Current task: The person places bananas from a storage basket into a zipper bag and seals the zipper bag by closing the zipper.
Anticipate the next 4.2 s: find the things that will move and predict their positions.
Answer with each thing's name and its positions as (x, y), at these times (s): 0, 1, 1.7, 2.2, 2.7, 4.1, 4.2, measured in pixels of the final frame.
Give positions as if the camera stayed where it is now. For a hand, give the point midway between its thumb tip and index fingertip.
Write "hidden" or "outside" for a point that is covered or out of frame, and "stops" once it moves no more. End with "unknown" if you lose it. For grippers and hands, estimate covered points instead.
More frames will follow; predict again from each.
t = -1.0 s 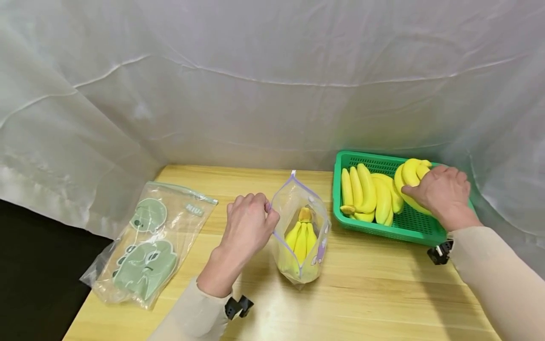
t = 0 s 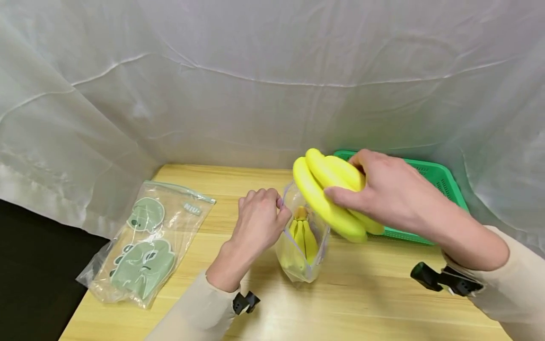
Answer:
clear zipper bag with purple zip and pink cartoon print: (303, 237) (319, 245) (321, 242) (306, 233) (305, 223) (289, 211) (289, 208)
yellow banana bunch: (336, 194) (346, 240) (321, 242) (305, 233) (303, 228) (288, 217) (290, 217)
yellow banana bunch with brown stem: (301, 242) (305, 269) (307, 266) (301, 262) (298, 252) hidden hidden
left hand: (282, 211) (310, 217) (303, 216) (278, 211) (277, 204) (251, 177) (252, 180)
right hand: (341, 186) (332, 226) (313, 206) (334, 198) (332, 190) (321, 202) (323, 200)

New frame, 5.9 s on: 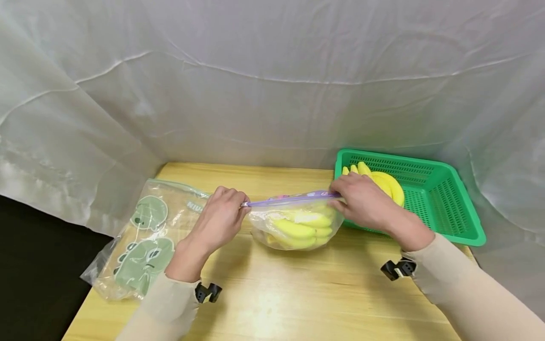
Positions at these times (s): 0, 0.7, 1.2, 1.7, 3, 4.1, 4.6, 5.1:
left hand: (250, 208) (244, 205) (241, 205) (242, 207) (240, 214) (252, 208) stops
right hand: (331, 201) (313, 202) (297, 204) (249, 207) (258, 209) (265, 208) (281, 204) (282, 203)

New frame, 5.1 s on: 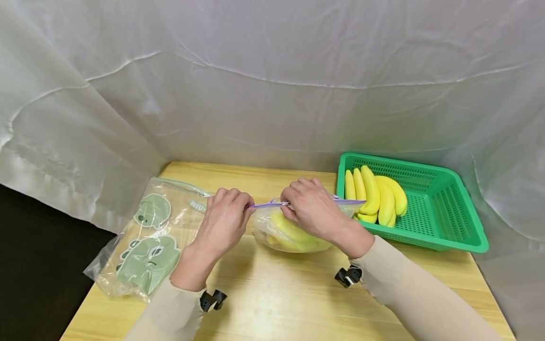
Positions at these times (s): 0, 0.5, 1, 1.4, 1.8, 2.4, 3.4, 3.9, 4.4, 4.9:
clear zipper bag with purple zip and pink cartoon print: (298, 225) (296, 225) (296, 224) (295, 224) (296, 224) (294, 224) (294, 221) (292, 208) (290, 210) (287, 243)
yellow banana bunch: (298, 230) (297, 230) (300, 228) (300, 228) (300, 228) (299, 228) (298, 223) (296, 211) (290, 217) (287, 243)
left hand: (254, 209) (251, 209) (249, 209) (248, 209) (247, 208) (240, 208) (240, 201) (240, 183) (236, 213) (236, 279)
right hand: (286, 204) (295, 206) (304, 206) (309, 207) (323, 205) (350, 203) (350, 193) (346, 176) (344, 205) (339, 273)

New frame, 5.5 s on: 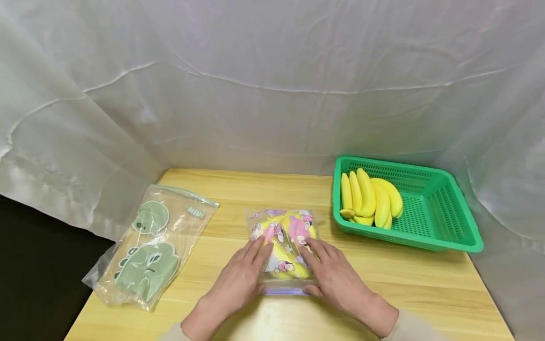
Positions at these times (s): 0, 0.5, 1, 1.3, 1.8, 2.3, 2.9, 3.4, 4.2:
clear zipper bag with purple zip and pink cartoon print: (284, 250) (290, 212) (292, 195) (295, 192) (296, 189) (288, 193) (296, 191) stops
clear zipper bag with green dinosaur print: (152, 246) (152, 246) (152, 246) (152, 246) (152, 246) (152, 246) (148, 244) (157, 245) (196, 243)
yellow banana bunch: (284, 246) (289, 214) (292, 198) (295, 195) (297, 190) (291, 189) (296, 188) stops
left hand: (269, 265) (271, 222) (275, 206) (276, 201) (279, 198) (266, 210) (200, 215) (207, 227) (226, 252)
right hand: (302, 267) (307, 228) (311, 207) (314, 203) (315, 198) (318, 208) (340, 213) stops

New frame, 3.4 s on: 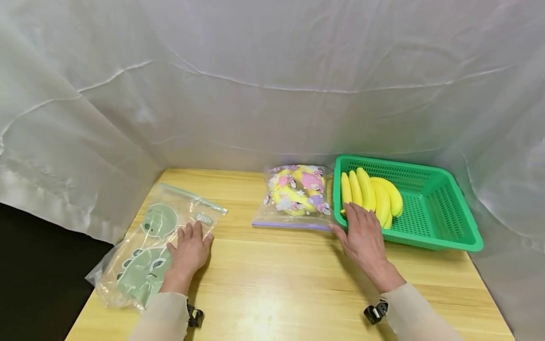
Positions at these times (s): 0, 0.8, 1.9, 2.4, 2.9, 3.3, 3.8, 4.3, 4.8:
clear zipper bag with green dinosaur print: (156, 248) (196, 246) (185, 263) (187, 265) (184, 262) (203, 247) (265, 213) (276, 229) (274, 245)
left hand: (206, 228) (226, 254) (231, 270) (242, 259) (242, 251) (249, 228) (226, 206) (269, 226) (260, 232)
right hand: (341, 215) (341, 212) (292, 251) (289, 256) (283, 254) (267, 238) (329, 211) (305, 224) (318, 231)

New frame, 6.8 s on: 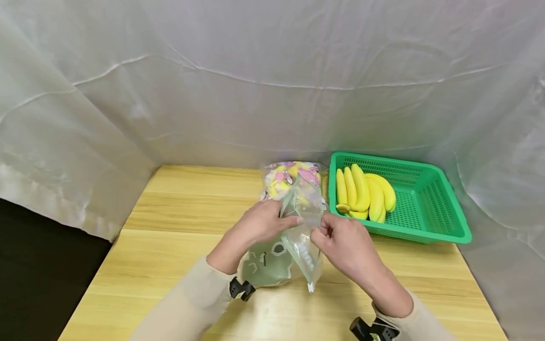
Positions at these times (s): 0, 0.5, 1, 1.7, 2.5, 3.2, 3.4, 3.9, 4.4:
clear zipper bag with green dinosaur print: (281, 242) (279, 244) (276, 239) (276, 244) (273, 241) (269, 239) stops
yellow banana bunch: (380, 196) (380, 196) (380, 196) (380, 196) (380, 196) (380, 196) (380, 196) (378, 194) (395, 191)
left hand: (291, 222) (268, 209) (268, 214) stops
right hand: (325, 235) (339, 234) (329, 234) (322, 240) (325, 233) (346, 206) (367, 192) (387, 189) (401, 193)

